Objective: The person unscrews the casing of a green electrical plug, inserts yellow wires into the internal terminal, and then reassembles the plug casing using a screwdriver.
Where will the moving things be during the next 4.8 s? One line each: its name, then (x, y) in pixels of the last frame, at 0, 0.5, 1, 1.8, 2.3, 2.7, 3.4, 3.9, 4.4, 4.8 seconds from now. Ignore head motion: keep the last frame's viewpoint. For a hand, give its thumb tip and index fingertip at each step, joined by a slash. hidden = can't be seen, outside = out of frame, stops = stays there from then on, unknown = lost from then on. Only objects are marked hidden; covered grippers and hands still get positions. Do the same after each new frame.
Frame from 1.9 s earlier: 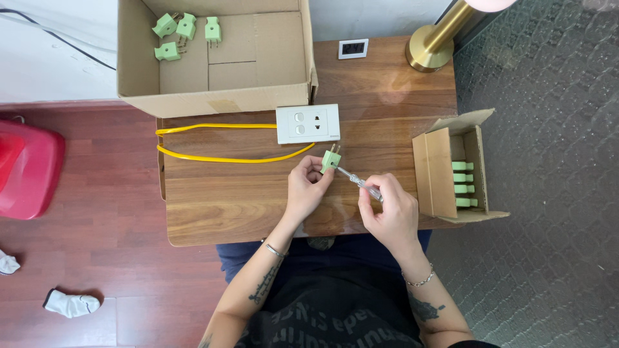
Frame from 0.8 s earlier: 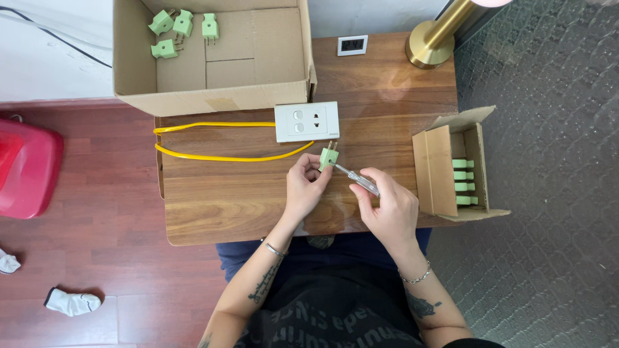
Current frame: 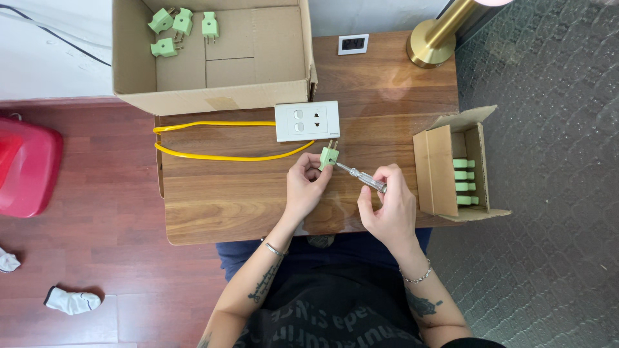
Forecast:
right hand: (365, 187)/(374, 181) (359, 181)/(360, 180) (364, 181)/(365, 181) (367, 181)/(367, 179) (361, 185)/(363, 179) (363, 183)/(364, 181) (369, 185)/(371, 180) (362, 182)/(368, 184) (361, 184)/(364, 179) (355, 184)/(362, 185)

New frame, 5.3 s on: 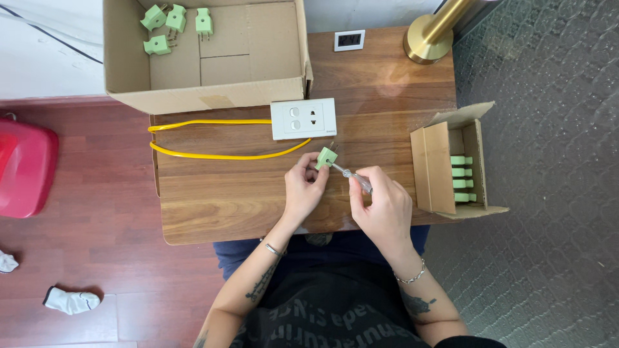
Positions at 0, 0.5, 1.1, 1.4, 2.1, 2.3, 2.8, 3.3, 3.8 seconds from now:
light green electrical plug: (326, 158) (326, 158) (326, 158) (330, 158) (329, 156) (330, 156) (330, 159) (445, 148) hidden
clear-handled tester screwdriver: (351, 176) (350, 176) (350, 176) (355, 177) (372, 147) (368, 145) (371, 143) stops
left hand: (324, 166)/(325, 157) (322, 167)/(324, 158) (323, 167)/(325, 159) (326, 169)/(327, 159) (327, 165)/(326, 157) (329, 165)/(327, 157) (333, 167)/(330, 156) (445, 158)/(448, 135) (434, 156)/(451, 143)
right hand: (352, 179)/(356, 178) (354, 178)/(357, 181) (354, 180)/(358, 182) (361, 179)/(362, 182) (373, 158)/(382, 157) (369, 159)/(376, 158) (370, 154)/(378, 149) (383, 150)/(386, 146) (394, 150)/(397, 147)

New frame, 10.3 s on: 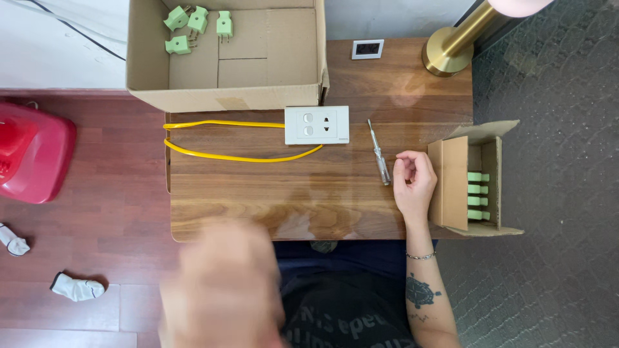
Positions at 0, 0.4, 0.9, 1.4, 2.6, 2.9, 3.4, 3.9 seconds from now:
light green electrical plug: (224, 25) (224, 25) (229, 22) hidden (341, 174) (343, 170) (346, 170) (348, 168)
left hand: (219, 235)/(229, 258) (224, 21)/(223, 22) (229, 22)/(217, 21) unknown
right hand: (401, 160)/(398, 160) (401, 159)/(398, 159) (401, 158)/(398, 158) (398, 159)/(397, 156) (397, 162)/(394, 159) (395, 161)/(394, 159) (384, 160)/(388, 156) (380, 160)/(391, 159)

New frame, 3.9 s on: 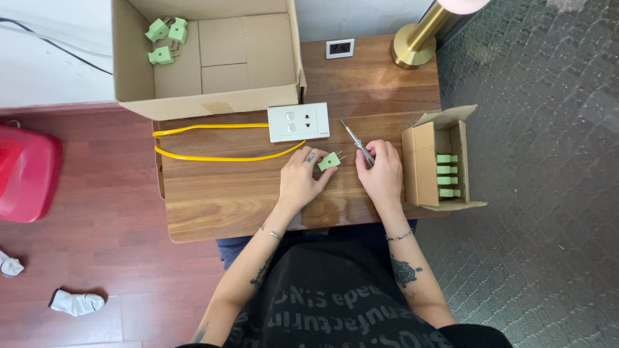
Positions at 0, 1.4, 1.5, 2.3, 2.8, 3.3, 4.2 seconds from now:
clear-handled tester screwdriver: (359, 144) (350, 147) (348, 147) (344, 149) stops
right hand: (359, 153)/(369, 151) (339, 144)/(349, 141) (337, 145)/(347, 142) (333, 149)/(339, 144) (327, 156)/(330, 153) (346, 156)/(330, 146) (331, 155)/(343, 154)

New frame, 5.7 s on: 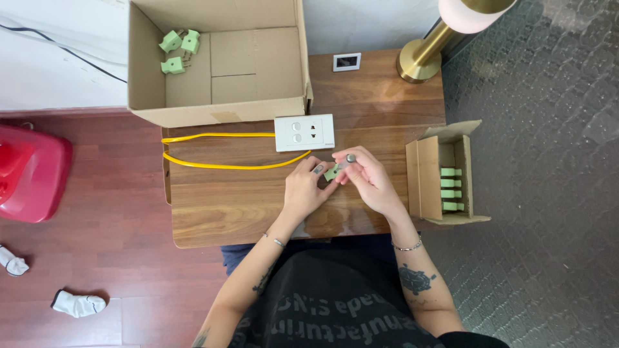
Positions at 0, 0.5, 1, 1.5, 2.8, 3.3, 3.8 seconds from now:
right hand: (346, 167)/(336, 154) (344, 165)/(337, 163) (333, 174)/(340, 167) (337, 173)/(339, 158) (338, 169)/(331, 154) (337, 170)/(335, 165) (332, 175)/(342, 165)

